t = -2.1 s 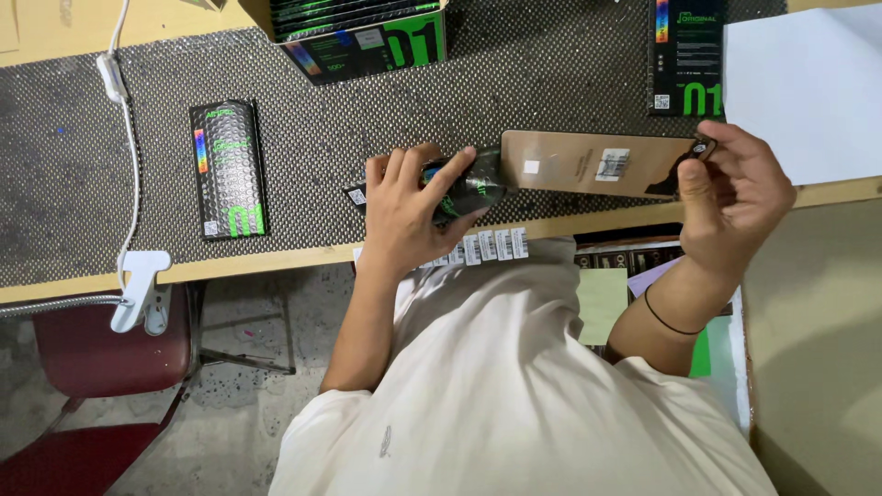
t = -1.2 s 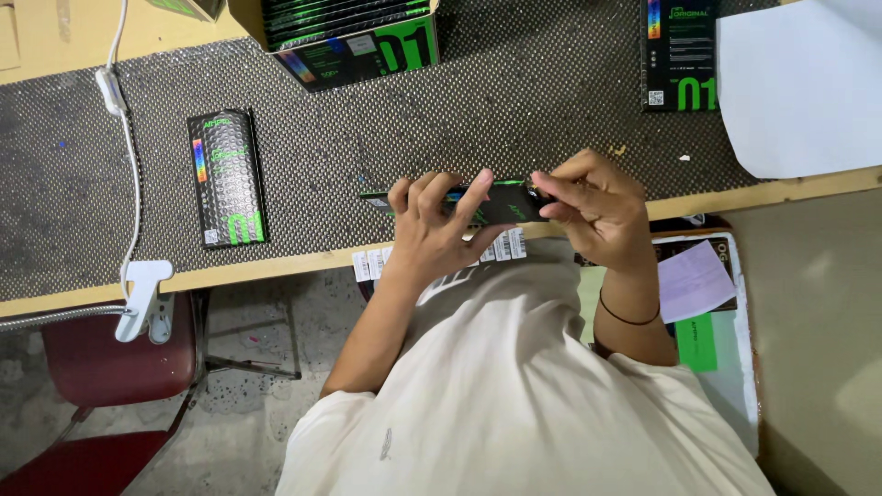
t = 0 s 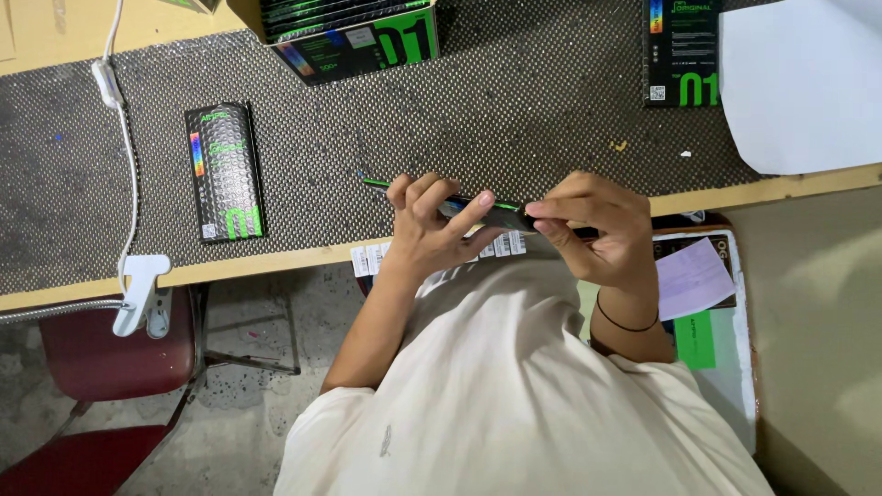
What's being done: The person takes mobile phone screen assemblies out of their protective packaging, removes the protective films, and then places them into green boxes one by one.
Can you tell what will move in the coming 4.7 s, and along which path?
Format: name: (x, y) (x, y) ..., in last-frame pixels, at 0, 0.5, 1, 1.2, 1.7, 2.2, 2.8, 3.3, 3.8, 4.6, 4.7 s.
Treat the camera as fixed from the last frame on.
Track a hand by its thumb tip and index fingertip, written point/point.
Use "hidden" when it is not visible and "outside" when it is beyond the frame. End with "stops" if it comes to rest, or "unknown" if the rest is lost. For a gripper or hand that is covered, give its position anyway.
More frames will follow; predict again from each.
black and green bubble pouch: (458, 209) (447, 199) (467, 188) (454, 194) (378, 45) outside outside hidden hidden hidden hidden
black and green bubble pouch: (682, 47) (682, 47) (682, 47) (682, 47) (682, 47) (682, 47) (679, 39) (689, 17) (436, 111) (474, 202) (476, 196)
left hand: (501, 224)/(497, 199) (499, 216)/(471, 179) (438, 198)/(446, 149) (430, 203)/(437, 177) (324, 82)/(334, 58) outside outside outside (511, 150)/(348, 64) (497, 202)/(534, 176) (495, 218)/(528, 166)
right hand: (534, 216)/(527, 209) (508, 233)/(505, 195) (520, 189)/(528, 172) (513, 188)/(532, 160) (548, 145)/(546, 125) (688, 73)/(698, 52) (688, 82)/(731, 57) (686, 71)/(711, 51) (476, 207)/(497, 135) (530, 208)/(542, 200) (540, 196)/(545, 189)

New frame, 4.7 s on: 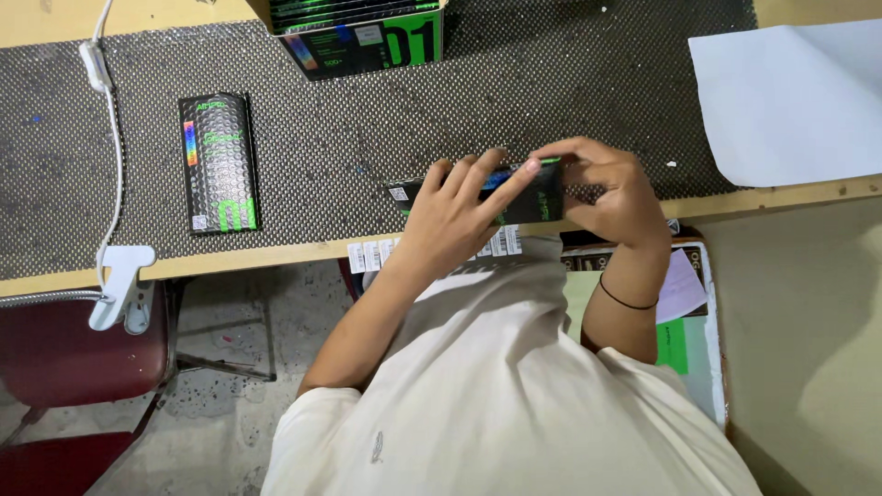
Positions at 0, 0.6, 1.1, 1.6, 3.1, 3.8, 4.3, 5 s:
black and green bubble pouch: (478, 194) (456, 165) (459, 139) stops
phone screen with copper back: hidden (622, 129) (473, 126) (415, 245) (416, 258) (464, 225) (496, 236) (487, 243)
left hand: (494, 218)/(533, 165) (493, 197)/(482, 131) (467, 182)/(445, 137) (434, 254)/(434, 257) (432, 273)/(420, 259) (457, 233)/(467, 203) (477, 298)/(429, 238) (476, 267)/(477, 258)
right hand: (542, 196)/(547, 189) (710, 124)/(697, 142) (540, 161)/(552, 147) (511, 222)/(509, 210) (515, 237)/(525, 230) (510, 267)/(496, 261) (513, 270)/(516, 264) (513, 262)/(507, 258)

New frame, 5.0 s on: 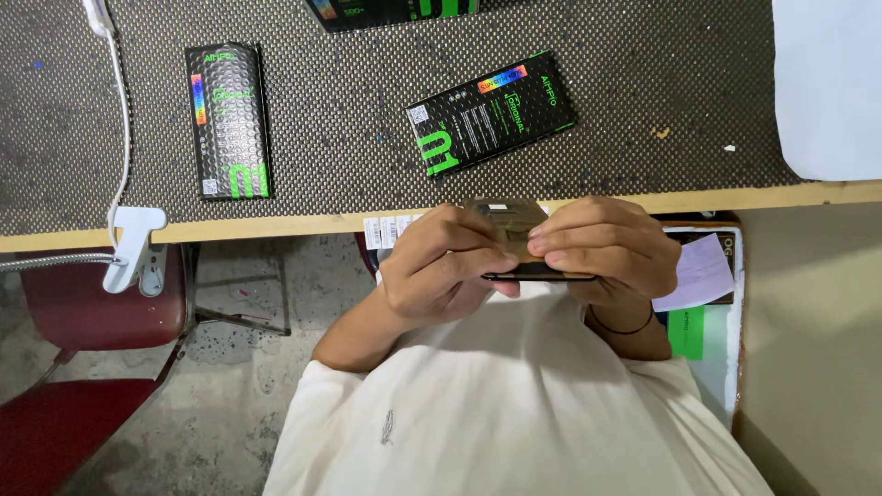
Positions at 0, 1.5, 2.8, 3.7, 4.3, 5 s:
phone screen with copper back: (524, 244) (523, 118) (466, 91) (460, 88) (453, 90) (451, 99)
clear protective film with green logo: hidden (523, 118) (588, 210) (581, 189) (571, 195) (564, 196)
left hand: (511, 274)/(511, 261) (462, 189)/(455, 171) (491, 195)/(439, 151) (484, 194)/(425, 148) (481, 197)/(426, 151) (480, 197)/(433, 163)
right hand: (551, 267)/(543, 260) (616, 103)/(633, 82) (711, 180)/(705, 179) (695, 160)/(684, 154) (687, 162)/(674, 160) (678, 164)/(667, 162)

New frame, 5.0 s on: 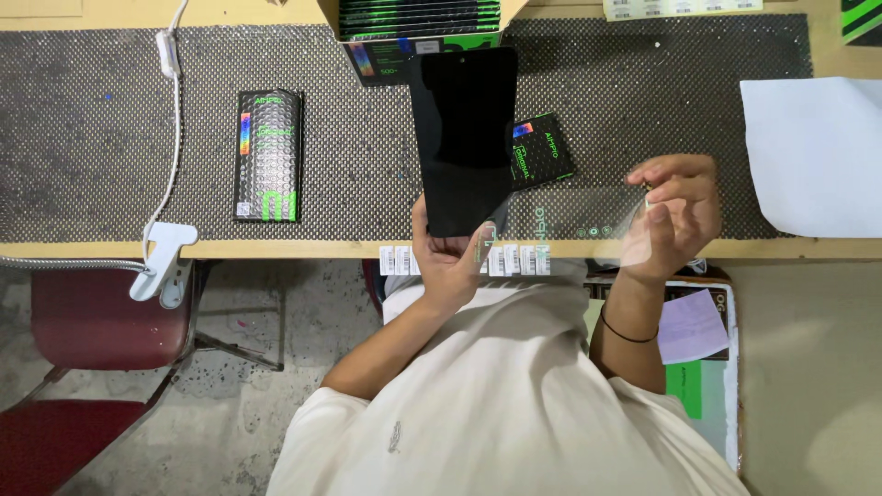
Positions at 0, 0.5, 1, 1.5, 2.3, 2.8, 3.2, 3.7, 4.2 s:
phone screen with copper back: (466, 142) (456, 144) (454, 135) (478, 127) (484, 138) (478, 133) (502, 147) (499, 148) (523, 155)
clear protective film with green logo: (562, 227) (556, 230) (556, 228) (481, 227) (440, 262) (464, 244) (509, 179) (500, 152) (523, 155)
left hand: (487, 227)/(446, 196) (481, 239)/(436, 201) (481, 228)/(431, 184) (482, 217)/(456, 181) (451, 224)/(449, 191) (456, 225)/(443, 189) (467, 224)/(471, 193) (462, 222)/(472, 193) (477, 232)/(491, 202)
right hand: (659, 201)/(651, 201) (650, 209)/(643, 205) (650, 212)/(644, 206) (461, 301)/(472, 299) (369, 331)/(394, 336) (395, 303)/(406, 303) (582, 122)/(583, 130) (514, 230)/(498, 225) (557, 101)/(546, 102)

